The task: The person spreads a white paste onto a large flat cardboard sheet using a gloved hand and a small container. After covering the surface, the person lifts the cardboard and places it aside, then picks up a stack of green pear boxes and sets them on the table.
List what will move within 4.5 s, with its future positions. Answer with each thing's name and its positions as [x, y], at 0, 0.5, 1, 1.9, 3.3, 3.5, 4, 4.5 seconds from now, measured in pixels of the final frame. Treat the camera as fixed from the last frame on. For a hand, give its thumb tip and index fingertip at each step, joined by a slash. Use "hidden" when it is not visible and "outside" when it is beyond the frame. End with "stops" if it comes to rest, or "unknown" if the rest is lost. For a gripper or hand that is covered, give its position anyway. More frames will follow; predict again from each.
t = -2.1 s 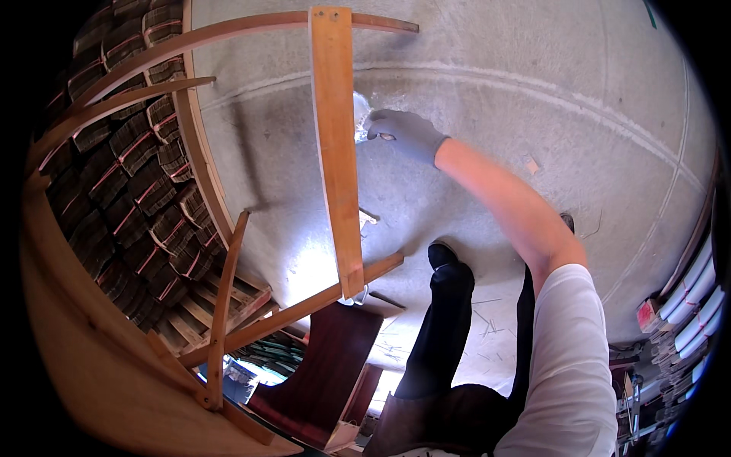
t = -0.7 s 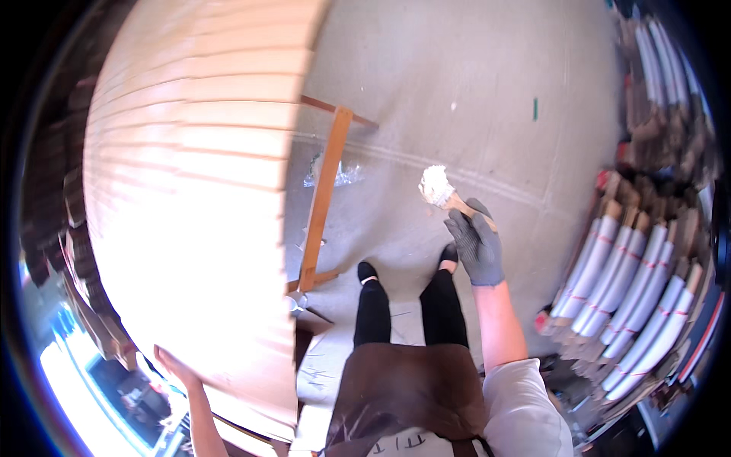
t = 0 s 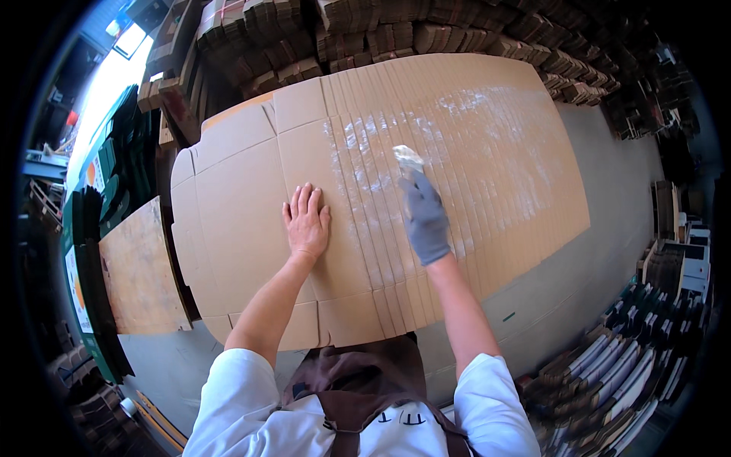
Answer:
wooden-handled glue brush: [410, 167] [405, 120] [421, 110] [378, 127] [364, 126] [403, 111] [431, 111] [360, 142]
right hand: [413, 201]/[407, 183] [410, 149]/[398, 134] [416, 134]/[410, 116] [392, 146]/[385, 129] [376, 147]/[367, 131] [400, 134]/[394, 117] [423, 131]/[421, 113] [374, 163]/[364, 148]

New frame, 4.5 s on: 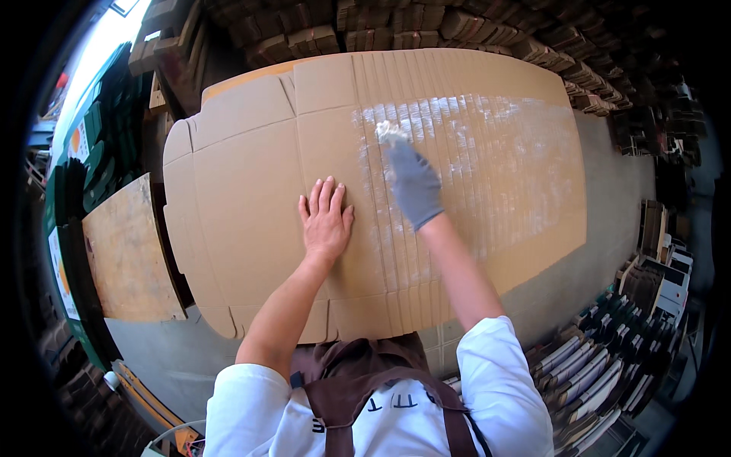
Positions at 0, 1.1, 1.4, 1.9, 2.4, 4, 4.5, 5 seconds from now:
wooden-handled glue brush: [392, 138] [418, 156] [443, 123] [480, 108] [497, 104] [466, 118] [474, 162] [459, 178]
right hand: [404, 163]/[396, 146] [443, 165]/[441, 155] [447, 141]/[445, 126] [465, 129]/[468, 118] [489, 121]/[490, 113] [465, 124]/[465, 121] [476, 169]/[475, 163] [465, 190]/[462, 183]

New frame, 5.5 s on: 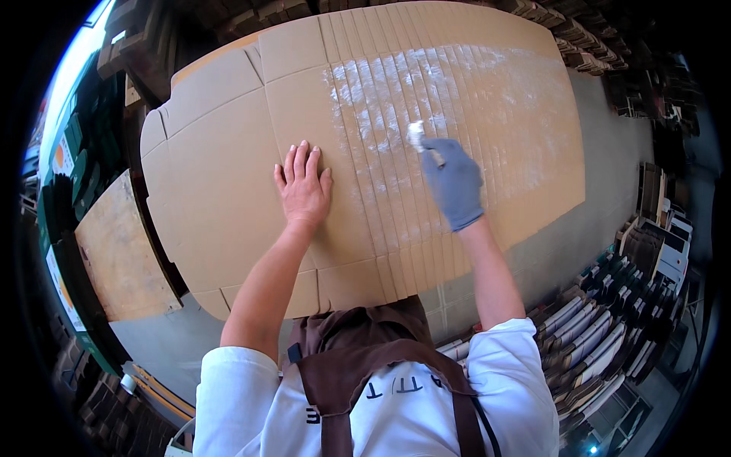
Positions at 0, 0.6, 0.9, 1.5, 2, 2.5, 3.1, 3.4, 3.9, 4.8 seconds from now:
wooden-handled glue brush: [424, 142] [407, 105] [430, 108] [443, 198] [348, 104] [447, 66] [388, 68] [373, 84] [499, 65] [532, 62]
left hand: [327, 175]/[316, 152] [328, 170]/[318, 148] [330, 168]/[319, 146] [332, 166]/[320, 144] [327, 172]/[316, 149] [327, 174]/[317, 150] [327, 175]/[317, 152] [327, 175]/[316, 152] [319, 179]/[308, 155] [313, 182]/[303, 160]
right hand: [425, 155]/[424, 148] [401, 106]/[403, 105] [420, 111]/[424, 108] [442, 211]/[444, 202] [364, 134]/[350, 120] [437, 96]/[430, 81] [396, 94]/[387, 83] [389, 108]/[379, 94] [474, 75]/[477, 67] [523, 73]/[523, 65]

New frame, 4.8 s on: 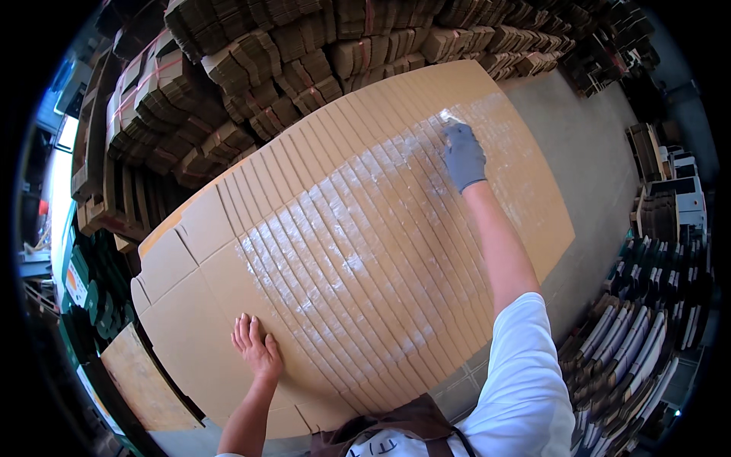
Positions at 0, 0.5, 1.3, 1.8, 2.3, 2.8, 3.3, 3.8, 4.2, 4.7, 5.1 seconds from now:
wooden-handled glue brush: [450, 122] [442, 121] [415, 171] [411, 163] [386, 178] [382, 191] [357, 213] [355, 212] [350, 229] [347, 286] [425, 251]
right hand: [445, 142]/[442, 131] [448, 141]/[445, 129] [429, 186]/[421, 174] [420, 184]/[415, 174] [396, 203]/[390, 192] [389, 209]/[384, 199] [372, 234]/[363, 221] [369, 247]/[355, 237] [368, 256]/[357, 246] [361, 308]/[352, 295] [423, 277]/[419, 267]

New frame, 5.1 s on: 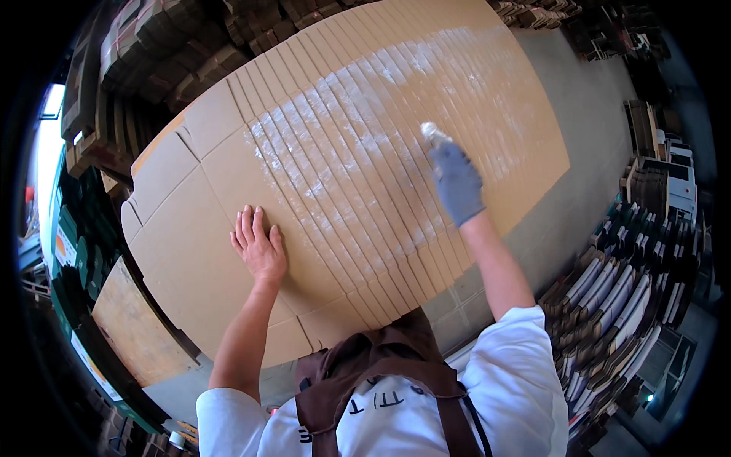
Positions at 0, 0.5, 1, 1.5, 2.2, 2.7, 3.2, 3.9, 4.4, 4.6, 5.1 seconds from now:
wooden-handled glue brush: [436, 138] [419, 132] [442, 87] [432, 82] [422, 60] [430, 65] [442, 91] [479, 108] [457, 84] [427, 135] [379, 236]
right hand: [434, 165]/[431, 154] [433, 122]/[431, 124] [444, 103]/[441, 95] [433, 106]/[427, 96] [428, 77]/[421, 67] [430, 80]/[427, 75] [446, 111]/[436, 104] [483, 96]/[480, 101] [455, 85]/[458, 88] [433, 149]/[434, 143] [393, 253]/[387, 245]

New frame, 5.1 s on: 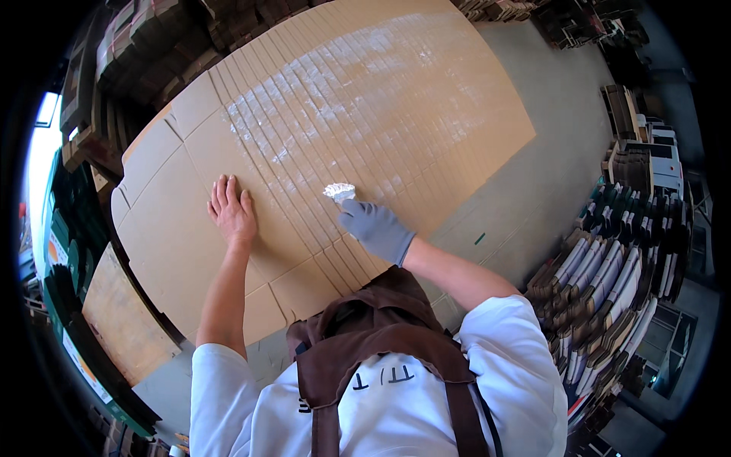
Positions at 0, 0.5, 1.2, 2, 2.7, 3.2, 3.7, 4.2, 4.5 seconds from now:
wooden-handled glue brush: [344, 199] [434, 124] [402, 83] [396, 32] [382, 34] [329, 73] [358, 53] [355, 89] [357, 90]
left hand: [244, 193]/[231, 177] [236, 200]/[225, 185] [234, 207]/[220, 191] [242, 204]/[229, 185] [242, 199]/[226, 184] [242, 204]/[229, 186] [246, 200]/[232, 183] stops
right hand: [357, 214]/[352, 208] [444, 136]/[441, 135] [418, 91]/[414, 88] [398, 49]/[391, 37] [395, 47]/[385, 40] [350, 92]/[332, 82] [372, 68]/[357, 61] [375, 106]/[358, 98] [378, 110]/[360, 103]

